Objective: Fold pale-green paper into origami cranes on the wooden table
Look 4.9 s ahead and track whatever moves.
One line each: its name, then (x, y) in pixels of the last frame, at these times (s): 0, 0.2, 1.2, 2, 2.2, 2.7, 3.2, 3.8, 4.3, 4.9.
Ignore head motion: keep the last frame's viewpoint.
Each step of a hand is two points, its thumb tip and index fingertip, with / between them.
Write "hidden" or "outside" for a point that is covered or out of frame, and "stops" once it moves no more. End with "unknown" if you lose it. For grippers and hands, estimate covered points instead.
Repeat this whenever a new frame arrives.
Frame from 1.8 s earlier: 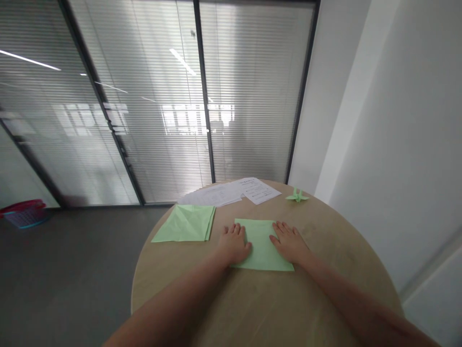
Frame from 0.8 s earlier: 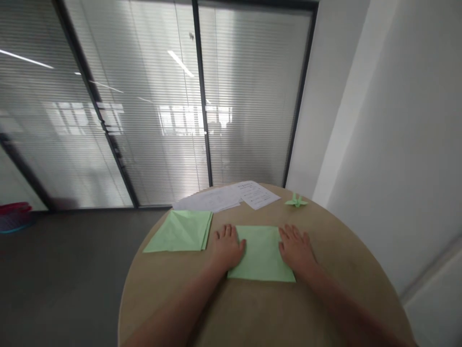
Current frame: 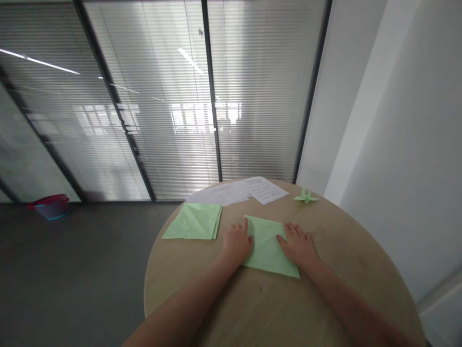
pale-green square paper sheet: (266, 245) (266, 245) (194, 221) stops
pale-green origami crane: (306, 198) (306, 198) (306, 198) (306, 198) (306, 198) (303, 194) (299, 201) (271, 231) (274, 237) (273, 240)
left hand: (251, 237)/(244, 219) (246, 238)/(242, 220) (174, 220)/(176, 220) (207, 218)/(201, 208) (210, 211)/(206, 203) (262, 246)/(256, 256) (259, 236)/(252, 246) (259, 224)/(261, 223) (262, 227)/(268, 220) (262, 229)/(267, 224)
right hand: (280, 237)/(286, 226) (280, 236)/(287, 226) (287, 233)/(285, 221) (288, 227)/(289, 216) (302, 219)/(303, 209) (311, 195)/(315, 193) (303, 200)/(303, 201) (274, 227)/(272, 232) (277, 232)/(275, 237) (276, 234)/(276, 241)

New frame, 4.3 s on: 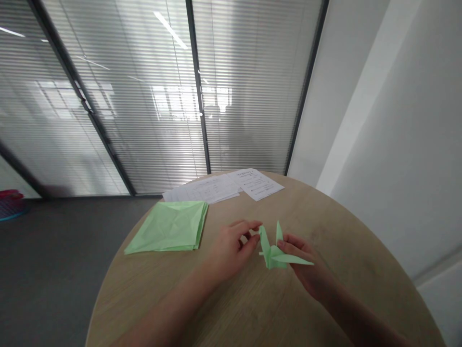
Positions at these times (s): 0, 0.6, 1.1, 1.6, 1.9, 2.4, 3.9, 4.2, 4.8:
pale-green origami crane: (274, 255) (275, 261) (275, 271) (273, 273) (270, 264) (265, 268) (265, 240) stops
left hand: (257, 237)/(264, 226) (258, 241)/(263, 234) (251, 237)/(259, 239) (257, 237)/(262, 233) (263, 237)/(261, 243) (262, 234)/(259, 235) (266, 246)/(265, 256) (270, 250)/(265, 262) (265, 253)/(259, 266)
right hand: (277, 243)/(273, 248) (276, 247)/(274, 253) (274, 256)/(274, 263) (271, 257)/(270, 264) (273, 250)/(275, 258) (269, 258)/(274, 267) (276, 242)/(276, 239) (275, 246)/(273, 242) (273, 248)/(271, 247)

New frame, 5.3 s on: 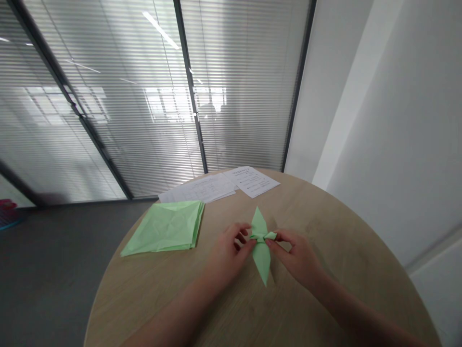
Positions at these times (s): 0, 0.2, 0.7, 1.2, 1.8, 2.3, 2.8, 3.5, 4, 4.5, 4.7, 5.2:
pale-green origami crane: (261, 241) (262, 243) (261, 241) (259, 238) (257, 234) (253, 234) (251, 235) (255, 238) (264, 236) (266, 233) (263, 235) (264, 239)
left hand: (253, 241)/(252, 232) (254, 244)/(260, 244) (252, 242)/(258, 239) (251, 238)/(255, 235) (251, 236)/(252, 232) (249, 234)/(248, 226) (244, 233)/(245, 224) (247, 237)/(250, 226) (256, 250)/(263, 243) (261, 245)/(266, 249) (269, 247)/(258, 250) (265, 249)/(247, 249)
right hand: (268, 240)/(266, 244) (267, 242)/(266, 244) (268, 242)/(264, 242) (269, 243)/(263, 238) (267, 247)/(260, 239) (265, 251)/(256, 241) (265, 252)/(255, 242) (265, 245)/(260, 236) (269, 236)/(266, 229) (276, 236)/(270, 227) (274, 241)/(267, 230) (273, 237)/(274, 238)

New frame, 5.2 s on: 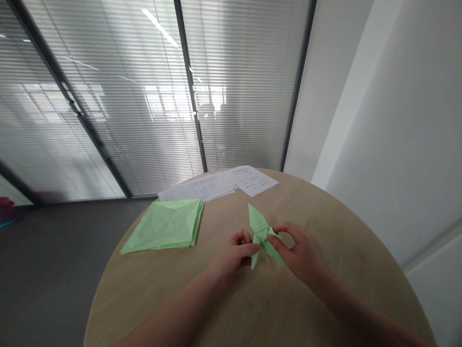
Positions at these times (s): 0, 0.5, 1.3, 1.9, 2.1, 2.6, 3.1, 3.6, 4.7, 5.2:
pale-green origami crane: (263, 237) (265, 235) (265, 233) (263, 243) (262, 243) (262, 243) (259, 236) (245, 220) (257, 234) (257, 239)
left hand: (264, 247)/(246, 246) (258, 245)/(244, 243) (258, 243)/(253, 244) (257, 242)/(258, 237) (257, 245)/(261, 238) (255, 242)/(259, 237) (249, 234)/(254, 235) (238, 219)/(236, 219) (251, 238)/(251, 229) (253, 232)/(251, 224)
right hand: (271, 235)/(272, 236) (275, 231)/(275, 232) (275, 225)/(274, 232) (268, 236)/(269, 243) (269, 242)/(266, 246) (274, 244)/(270, 247) (281, 236)/(278, 235) (274, 228)/(272, 232) (269, 236)/(270, 242) (266, 237)/(261, 238)

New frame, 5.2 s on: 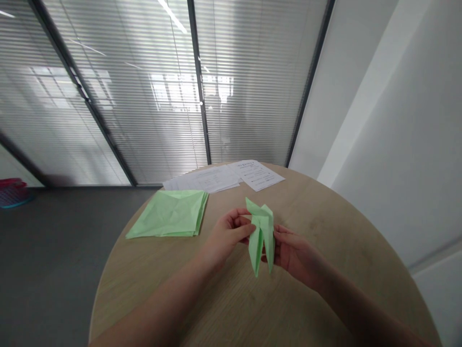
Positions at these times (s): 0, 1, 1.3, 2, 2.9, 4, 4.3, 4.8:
pale-green origami crane: (262, 232) (263, 243) (268, 250) (266, 247) (253, 248) (265, 243) (257, 239) (250, 240)
left hand: (259, 225)/(257, 217) (261, 228)/(255, 228) (260, 236)/(254, 235) (254, 233)/(251, 229) (245, 227)/(246, 218) (256, 226)/(253, 227) (254, 227)/(253, 218) (250, 227)/(245, 227)
right hand: (271, 231)/(266, 232) (271, 233)/(267, 238) (265, 243)/(272, 247) (269, 247)/(265, 229) (270, 230)/(265, 232) (273, 226)/(267, 225) (267, 242)/(267, 209) (259, 256)/(259, 219)

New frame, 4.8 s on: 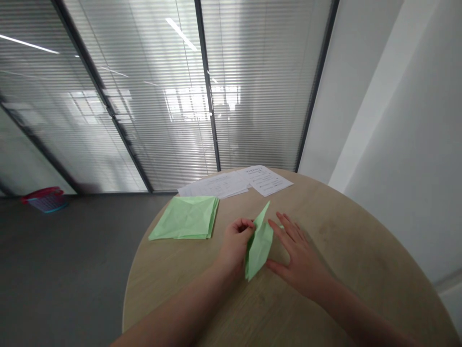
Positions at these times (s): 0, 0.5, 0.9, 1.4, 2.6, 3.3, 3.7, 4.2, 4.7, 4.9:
pale-green origami crane: (258, 243) (267, 236) (276, 235) (271, 229) (273, 228) (279, 231) (276, 232) (272, 227) (270, 245) (274, 251)
left hand: (258, 230)/(254, 230) (261, 229)/(255, 230) (274, 235)/(262, 224) (261, 227)/(257, 221) (274, 236)/(271, 236) (271, 241)/(263, 244) unknown
right hand: (268, 258)/(267, 223) (286, 243)/(272, 229) (290, 239)/(277, 226) (281, 242)/(275, 221) (277, 242)/(270, 237) (278, 246)/(277, 234) (282, 242)/(293, 253) (284, 240)/(288, 241) (281, 257)/(278, 255) (286, 236)/(273, 226)

